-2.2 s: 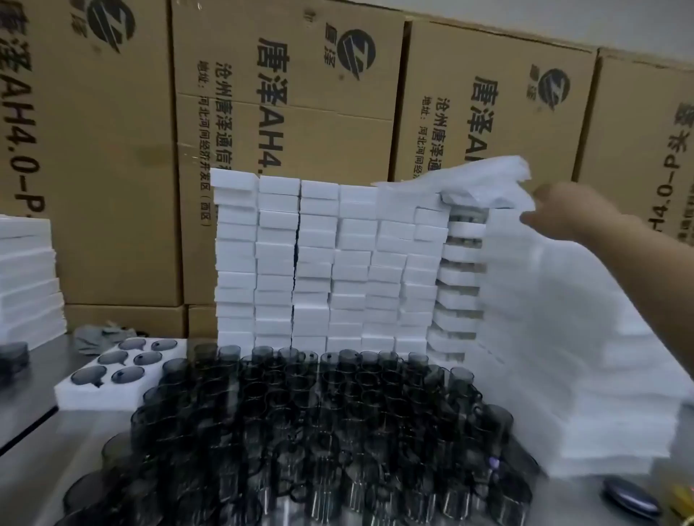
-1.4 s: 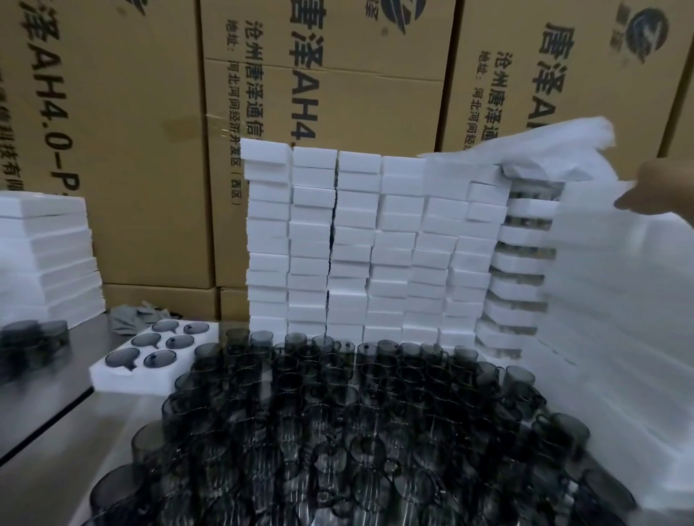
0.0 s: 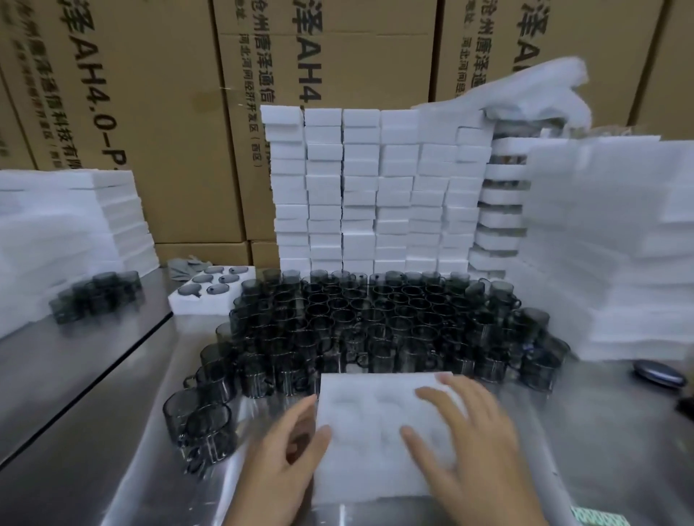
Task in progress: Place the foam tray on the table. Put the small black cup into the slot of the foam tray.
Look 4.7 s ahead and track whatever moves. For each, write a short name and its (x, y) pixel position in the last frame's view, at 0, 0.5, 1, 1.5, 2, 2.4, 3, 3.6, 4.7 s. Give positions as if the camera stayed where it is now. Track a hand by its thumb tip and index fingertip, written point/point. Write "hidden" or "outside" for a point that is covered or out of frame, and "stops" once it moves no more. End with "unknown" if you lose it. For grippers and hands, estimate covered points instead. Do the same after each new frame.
small black glass cup: (459, 360) (459, 360) (459, 360) (480, 358) (497, 356) (498, 356) (428, 302) (393, 349) (417, 359)
left hand: (326, 426)/(321, 395) (321, 424)/(326, 408) (308, 409)/(317, 423) (290, 406)/(294, 436) (305, 391)/(298, 435) (307, 391)/(308, 447) (337, 331)/(347, 320) (363, 362)/(366, 318) (392, 361)/(376, 320)
right hand: (403, 424)/(411, 392) (488, 384)/(455, 402) (490, 379)/(481, 393) (475, 347)/(490, 314) (489, 343)/(494, 338) (488, 343)/(496, 338) (425, 321)/(433, 314) (411, 349)/(415, 341) (442, 341)/(425, 351)

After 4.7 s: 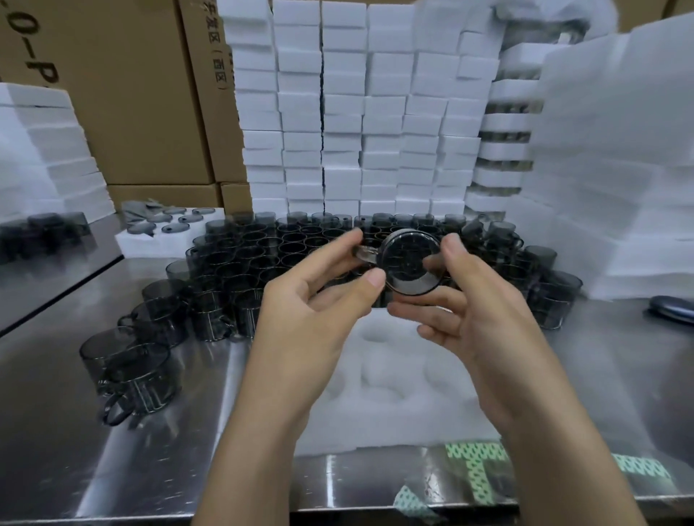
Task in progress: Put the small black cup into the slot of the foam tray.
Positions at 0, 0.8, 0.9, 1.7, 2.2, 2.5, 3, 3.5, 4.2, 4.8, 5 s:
small black glass cup: (410, 261) (422, 288) (411, 278) (399, 263) (436, 306) (425, 312) (422, 319) (420, 306) stops
small black glass cup: hidden hidden hidden hidden (398, 289) (398, 289) (398, 289) (398, 289) (362, 270) (381, 221) (373, 209)
left hand: (375, 272)/(355, 224) (323, 319)/(325, 278) (353, 316)/(350, 251) (411, 283)/(385, 296) (368, 312)/(368, 297) (363, 342)/(357, 300) (360, 341)/(354, 298) (352, 331)/(351, 302) (390, 358)/(374, 333) (381, 270)/(358, 271) (366, 237)/(348, 189)
right hand: (445, 243)/(419, 268) (420, 288)/(441, 297) (404, 301)/(425, 283) (407, 272)/(416, 233) (445, 301)/(436, 266) (429, 314)/(418, 276) (420, 321)/(415, 287) (396, 272)/(390, 250) (362, 277)/(362, 275) (389, 230)/(383, 224) (385, 229)/(377, 220)

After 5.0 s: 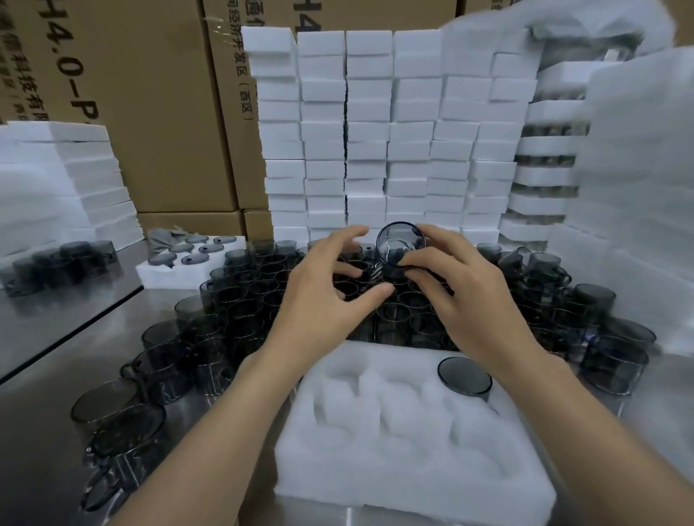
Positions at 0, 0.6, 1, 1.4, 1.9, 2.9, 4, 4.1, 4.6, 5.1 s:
small black glass cup: (399, 249) (401, 245) (379, 234) (405, 253) (393, 259) (402, 282) (392, 320) (400, 335) (407, 349) (406, 367)
left hand: (391, 283)/(370, 229) (379, 253)/(371, 227) (345, 226)/(384, 238) (372, 241)/(394, 257) (378, 237)/(393, 242) (412, 311)/(392, 243) (402, 321)/(394, 300) (408, 336)/(397, 317) (410, 373)/(407, 335) (423, 348)/(404, 350)
right hand: (412, 272)/(404, 262) (395, 291)/(422, 210) (381, 288)/(411, 213) (389, 280)/(415, 233) (418, 247)/(369, 273) (404, 285)/(397, 263) (417, 323)/(398, 275) (427, 320)/(399, 287) (412, 316)/(397, 307) (410, 334)/(396, 317)

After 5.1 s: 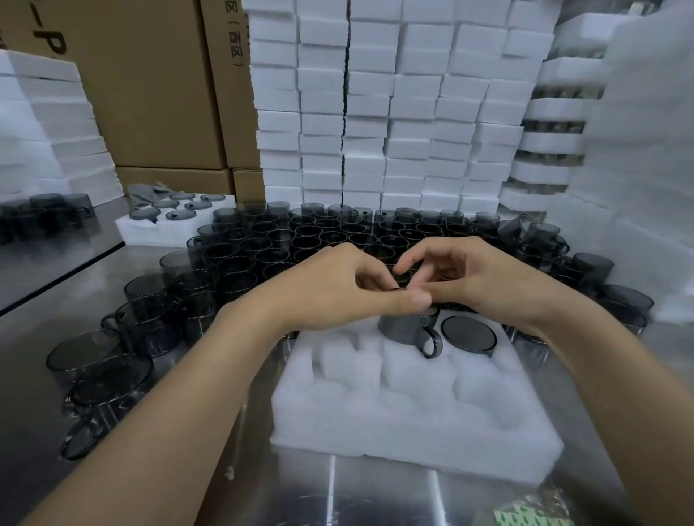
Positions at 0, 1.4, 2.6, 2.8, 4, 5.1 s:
small black glass cup: (409, 323) (422, 334) (403, 327) stops
small black glass cup: hidden (442, 284) (385, 195) (385, 184) (400, 190) (395, 216)
left hand: (431, 300)/(407, 306) (487, 348)/(474, 289) (396, 225)/(367, 165) (407, 209)/(360, 166) (356, 195)/(376, 228) (408, 243)/(400, 185)
right hand: (413, 291)/(399, 274) (426, 272)/(429, 282) (403, 227)/(424, 177) (426, 213)/(427, 180) (432, 212)/(425, 195) (409, 244)/(419, 181)

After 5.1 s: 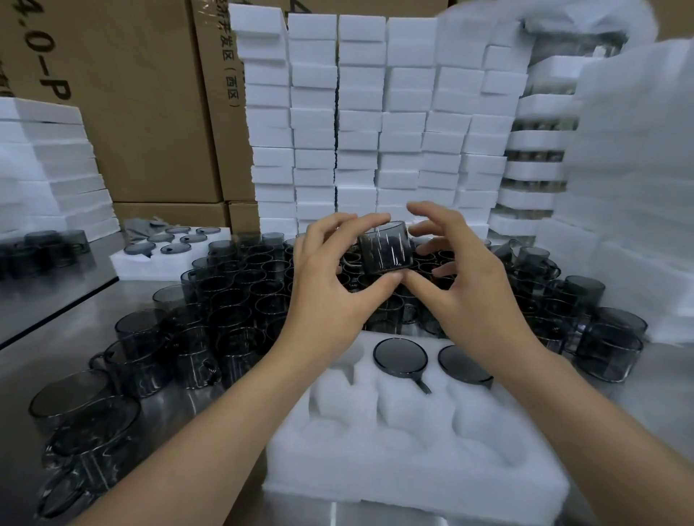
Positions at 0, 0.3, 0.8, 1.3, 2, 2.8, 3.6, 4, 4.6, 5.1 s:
small black glass cup: (386, 247) (393, 237) (394, 270) (348, 316) (337, 338) (335, 343) (347, 358) stops
small black glass cup: hidden hidden hidden hidden hidden hidden hidden (440, 313) (441, 299) (379, 261)
left hand: (400, 273)/(389, 218) (393, 272)/(368, 205) (401, 293)/(396, 239) (320, 262)/(345, 240) (324, 271)/(344, 265) (326, 257)/(342, 262) (336, 269)/(351, 274) (354, 307)/(354, 302) (380, 305)/(377, 285) (399, 283)/(376, 231)
right hand: (402, 274)/(408, 213) (400, 267)/(410, 216) (428, 245)/(397, 242) (345, 310)/(373, 317) (346, 341)/(353, 343) (339, 359)/(332, 307) (365, 296)/(365, 293) (449, 293)/(461, 300) (447, 269)/(460, 283) (422, 254)/(419, 259)

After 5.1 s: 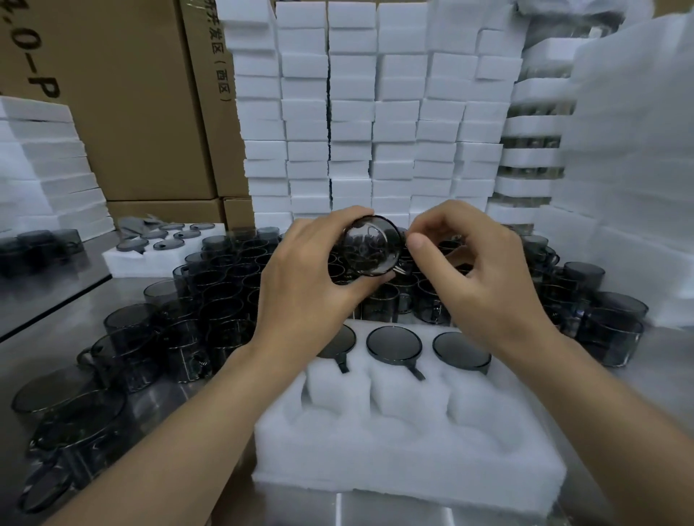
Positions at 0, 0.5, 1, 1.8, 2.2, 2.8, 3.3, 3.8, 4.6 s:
small black glass cup: (370, 246) (366, 230) (376, 228) (377, 234) (384, 244) (390, 256) (384, 261) (380, 255) (392, 264)
left hand: (392, 269)/(366, 216) (390, 260)/(351, 199) (387, 254)/(356, 203) (376, 266)/(366, 207) (375, 267)/(359, 203) (382, 282)/(370, 230) (379, 283)/(387, 225) (396, 279)/(372, 222) (388, 294)/(380, 220)
right hand: (414, 237)/(410, 242) (394, 252)/(393, 257) (406, 229)/(392, 269) (394, 267)/(393, 218) (388, 271)/(393, 225) (390, 283)/(388, 225) (418, 270)/(391, 232) (401, 248)/(389, 232) (402, 234)/(403, 233)

